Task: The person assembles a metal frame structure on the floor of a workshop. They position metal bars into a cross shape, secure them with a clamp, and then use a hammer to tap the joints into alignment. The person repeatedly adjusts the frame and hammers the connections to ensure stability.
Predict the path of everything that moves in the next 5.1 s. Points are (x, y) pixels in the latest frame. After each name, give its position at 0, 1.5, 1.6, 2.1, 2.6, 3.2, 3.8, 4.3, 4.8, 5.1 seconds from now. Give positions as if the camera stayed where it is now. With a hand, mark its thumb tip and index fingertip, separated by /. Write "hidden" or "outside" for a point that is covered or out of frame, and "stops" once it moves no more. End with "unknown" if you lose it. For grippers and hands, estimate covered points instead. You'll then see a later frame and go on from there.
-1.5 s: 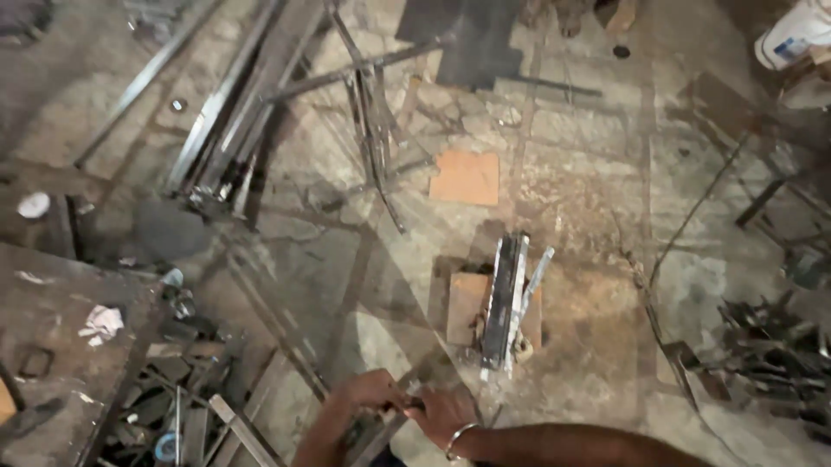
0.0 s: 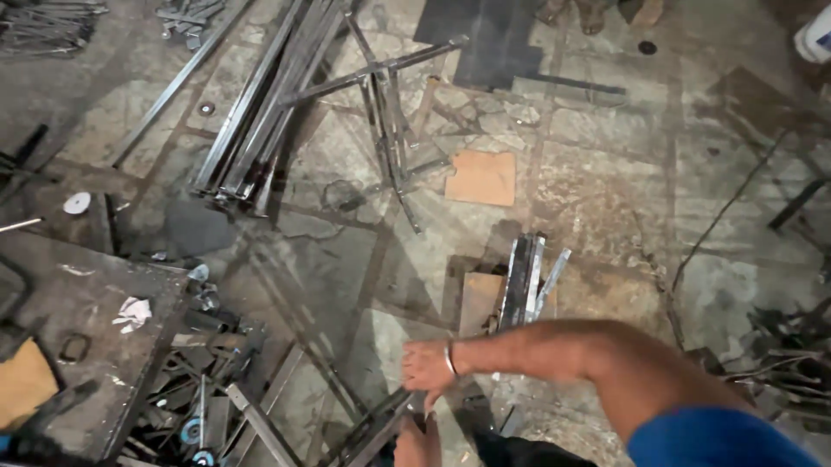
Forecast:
flat metal bar tap wrench: (418, 406) (402, 397) (406, 400) (419, 396) (415, 395) (415, 394) (415, 388) (426, 410) (415, 388) (418, 397)
left hand: (434, 410)/(413, 412) (363, 383)/(379, 386) (368, 377)/(383, 386) (421, 353)/(420, 363) (412, 401)/(427, 412) (412, 398)/(405, 397) (384, 379)/(400, 375) (433, 355)/(433, 366) (416, 388)/(411, 383) (415, 405)/(426, 419)
right hand: (424, 412)/(402, 380) (400, 409)/(416, 417) (403, 416)/(415, 425) (416, 399)/(408, 417) (427, 395)/(411, 376) (409, 406)/(423, 397) (410, 397)/(430, 403) (403, 438)/(412, 447) (424, 404)/(417, 368) (433, 404)/(428, 375)

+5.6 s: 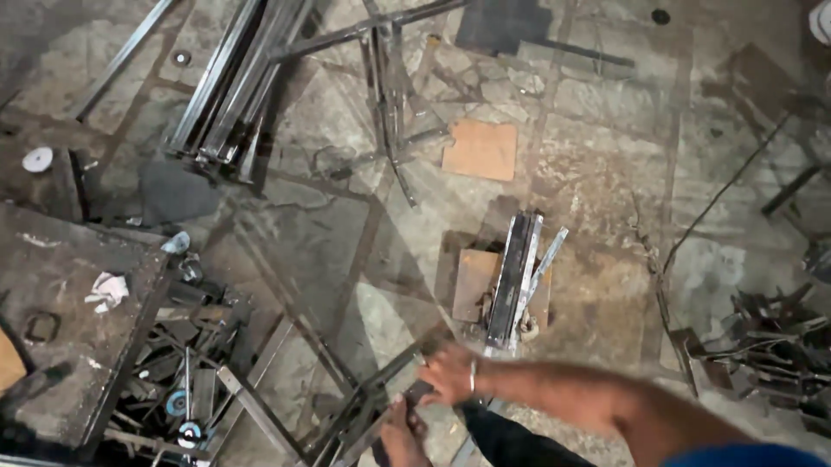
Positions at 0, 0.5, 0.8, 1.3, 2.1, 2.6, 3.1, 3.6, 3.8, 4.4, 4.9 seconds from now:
flat metal bar tap wrench: (415, 393) (416, 387) (408, 384) (430, 387) (410, 384) (406, 379) (419, 390) (418, 381) (407, 391) (413, 404) (412, 392)
left hand: (399, 395)/(411, 405) (408, 372)/(406, 391) (384, 356)/(394, 361) (440, 352)/(439, 356) (411, 393)/(408, 400) (412, 384)/(398, 390) (391, 366)/(405, 379) (420, 351)/(418, 358) (393, 389)/(398, 393) (407, 411)/(416, 417) (411, 376)/(401, 388)
right hand: (424, 406)/(433, 376) (414, 397)/(424, 408) (406, 388)/(416, 407) (419, 398)/(414, 398) (420, 395)/(422, 364) (403, 395)/(418, 395) (422, 406)/(422, 404) (407, 413)/(422, 409) (415, 395)/(412, 361) (436, 411)/(435, 380) (415, 398)/(425, 401)

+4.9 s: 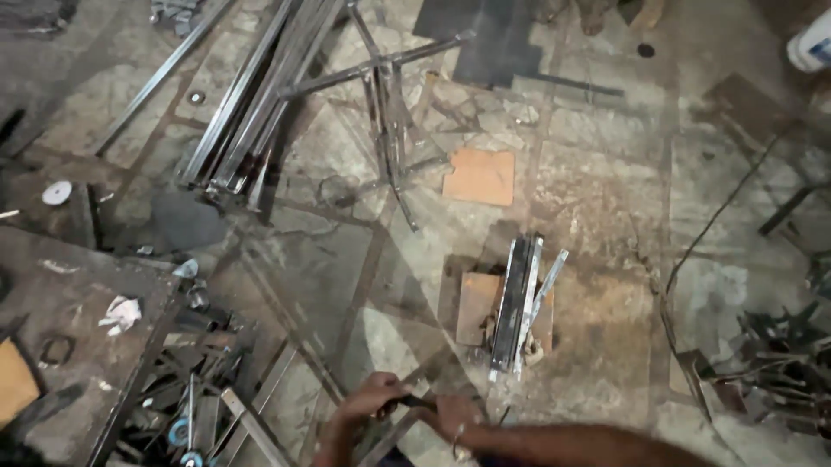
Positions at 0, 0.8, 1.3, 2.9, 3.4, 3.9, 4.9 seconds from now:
flat metal bar tap wrench: (412, 402) (424, 393) (408, 395) (435, 394) (417, 400) (409, 377) (420, 389)
left hand: (411, 387)/(401, 399) (438, 355)/(439, 362) (400, 403)/(405, 404) (442, 371)/(444, 373) unknown
right hand: (415, 408)/(425, 410) (415, 412)/(420, 418) (426, 398)/(415, 372) (424, 400)/(439, 399) (428, 409)/(415, 378) (415, 396)/(415, 370) (412, 412)/(422, 415)

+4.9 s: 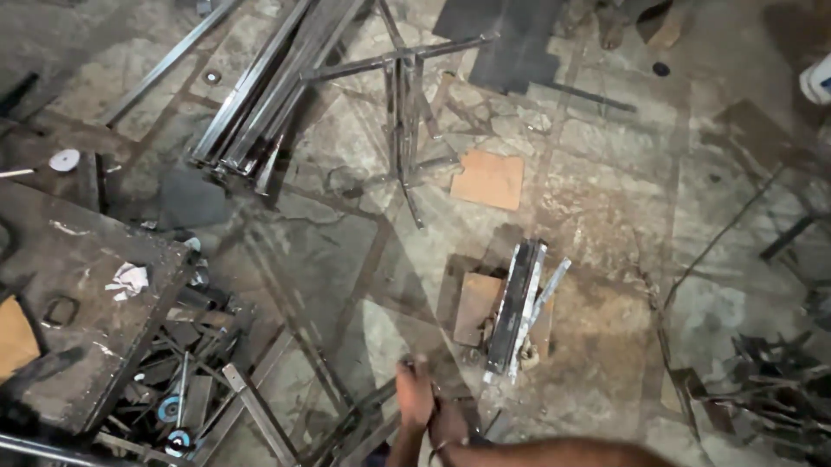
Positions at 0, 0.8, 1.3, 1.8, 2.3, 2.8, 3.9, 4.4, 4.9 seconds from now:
flat metal bar tap wrench: (430, 396) (407, 393) (407, 388) (413, 377) (437, 381) (410, 376) (398, 377) (401, 381) (427, 355)
left hand: (418, 357)/(418, 360) (397, 403)/(406, 406) (398, 394)/(397, 390) (414, 364)/(411, 374) (432, 347)/(427, 355) (416, 381)/(406, 384) (358, 374)/(361, 375) (389, 354)/(395, 362) (442, 344)/(433, 339)
right hand: (419, 418)/(429, 423) (421, 394)/(409, 367) (411, 400)/(423, 376) (416, 380)/(427, 393) (427, 377)/(431, 378) (421, 383)/(418, 358) (402, 386)/(402, 378) (404, 417)/(404, 406) (420, 433)/(428, 415)

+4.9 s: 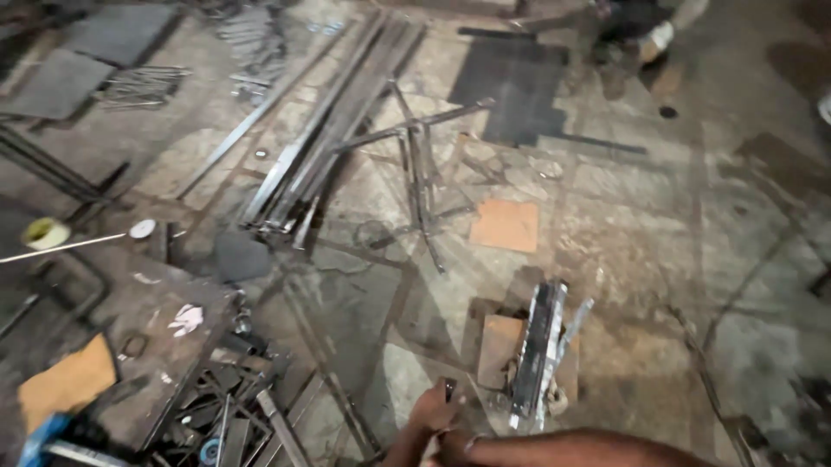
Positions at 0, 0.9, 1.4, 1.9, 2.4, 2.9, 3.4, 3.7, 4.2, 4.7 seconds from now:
cross-shaped steel tube stand: (344, 459) (344, 459) (344, 459) (373, 447) (379, 463) (380, 456) (366, 458) outside (361, 445) (373, 453)
flat metal bar tap wrench: (447, 409) (455, 395) (461, 379) (471, 378) (467, 381) (484, 372) (488, 364) (483, 391) (500, 348) (488, 375)
left hand: (462, 397)/(453, 392) (443, 386)/(445, 396) (435, 362)/(438, 370) (382, 463)/outside outside outside (385, 459)/outside (387, 458)/outside (401, 441)/(377, 458) (398, 458)/outside
right hand: outside (462, 401)/(471, 378) (466, 394)/(483, 387) (461, 396)/(473, 379) (463, 401)/(476, 391) (471, 376)/(484, 374) (474, 347)/(503, 323) (505, 394)/(475, 364) (489, 358)/(517, 354) (525, 409)/(482, 382)

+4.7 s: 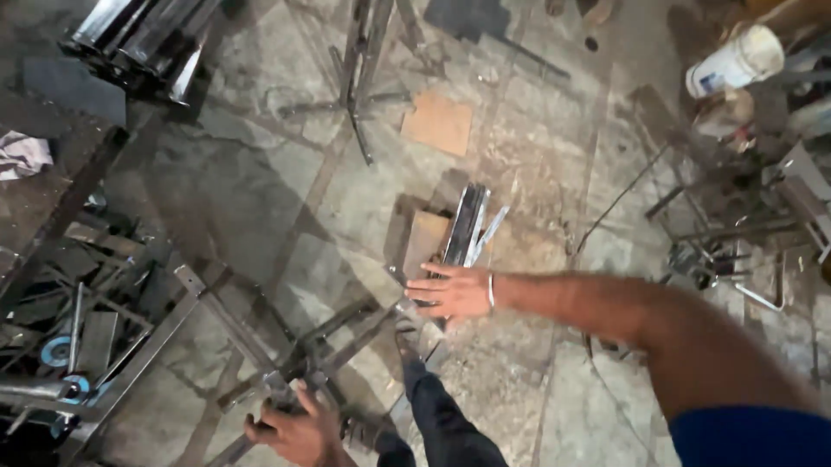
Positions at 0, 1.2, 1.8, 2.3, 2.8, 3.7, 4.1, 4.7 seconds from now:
flat metal bar tap wrench: (413, 293) (402, 303) (414, 306) (415, 292) (406, 320) (410, 307) (406, 310) (404, 289)
right hand: (445, 325)/(408, 300) (398, 313)/(421, 305) (393, 308)/(403, 315) (413, 291)/(437, 259) (425, 322)/(412, 297) (428, 308)/(394, 302) (433, 308)/(410, 299) (396, 298)/(419, 292)

